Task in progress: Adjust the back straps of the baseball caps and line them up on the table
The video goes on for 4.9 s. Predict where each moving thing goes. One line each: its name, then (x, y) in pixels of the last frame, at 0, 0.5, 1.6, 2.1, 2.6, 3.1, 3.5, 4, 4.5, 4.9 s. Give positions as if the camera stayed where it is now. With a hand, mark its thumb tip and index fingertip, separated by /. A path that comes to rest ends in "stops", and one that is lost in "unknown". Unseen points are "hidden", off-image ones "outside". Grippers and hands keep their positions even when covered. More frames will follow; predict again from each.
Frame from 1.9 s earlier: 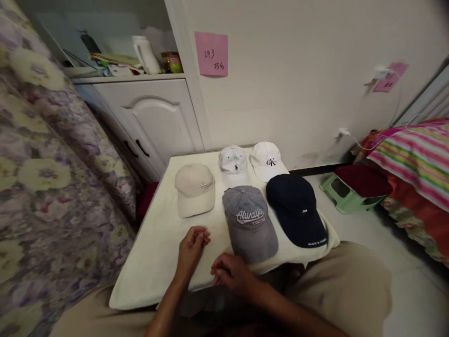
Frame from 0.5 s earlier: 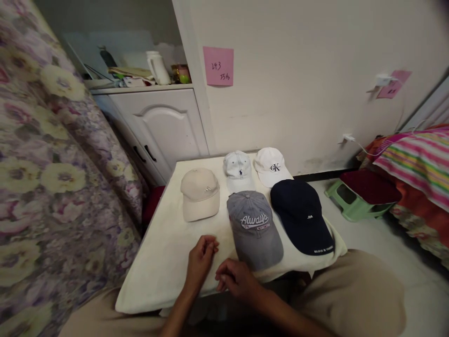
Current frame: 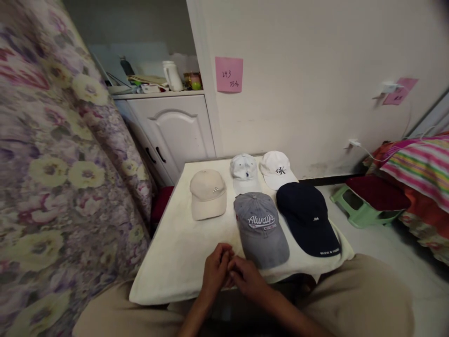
right hand: (231, 276)/(230, 275) (232, 275)/(231, 272) (216, 289)/(212, 279) (224, 283)/(215, 275) (230, 287)/(215, 273) (232, 271)/(223, 261) stops

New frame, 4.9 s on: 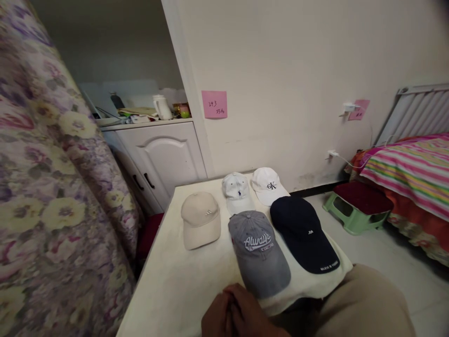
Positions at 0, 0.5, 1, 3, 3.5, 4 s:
left hand: (228, 306)/(236, 302) (228, 307)/(235, 304) (228, 306)/(235, 303) (232, 298)/(240, 300) unknown
right hand: (235, 311)/(224, 295) (235, 310)/(224, 296) (235, 309)/(224, 295) (236, 301)/(226, 286) stops

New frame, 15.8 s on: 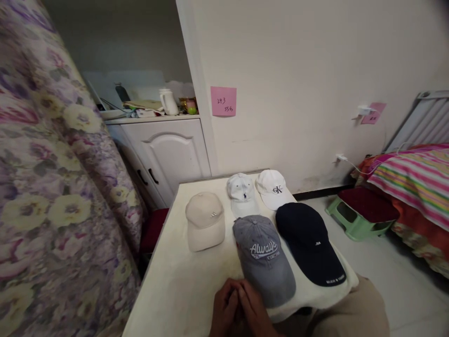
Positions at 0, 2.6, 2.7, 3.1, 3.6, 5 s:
left hand: (240, 289)/(242, 296) (251, 273)/(251, 250) (255, 275)/(254, 250) (238, 235)/(222, 207) (230, 231)/(213, 201) (203, 243)/(199, 233)
right hand: (240, 290)/(231, 288) (238, 286)/(236, 259) unknown

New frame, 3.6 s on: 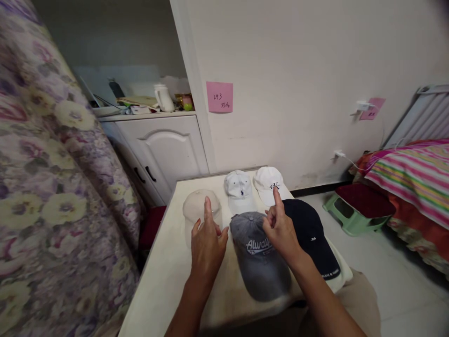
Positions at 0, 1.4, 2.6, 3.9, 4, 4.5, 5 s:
beige baseball cap: (199, 212) (199, 212) (211, 294) outside outside outside outside
left hand: (225, 228)/(207, 198) (199, 240)/(196, 231) unknown
right hand: (267, 219)/(275, 189) (214, 292)/(211, 290) (243, 243)/(236, 238) (258, 308)/(240, 284) (245, 315)/(232, 293) (228, 314)/(221, 309) (220, 317)/(220, 312)

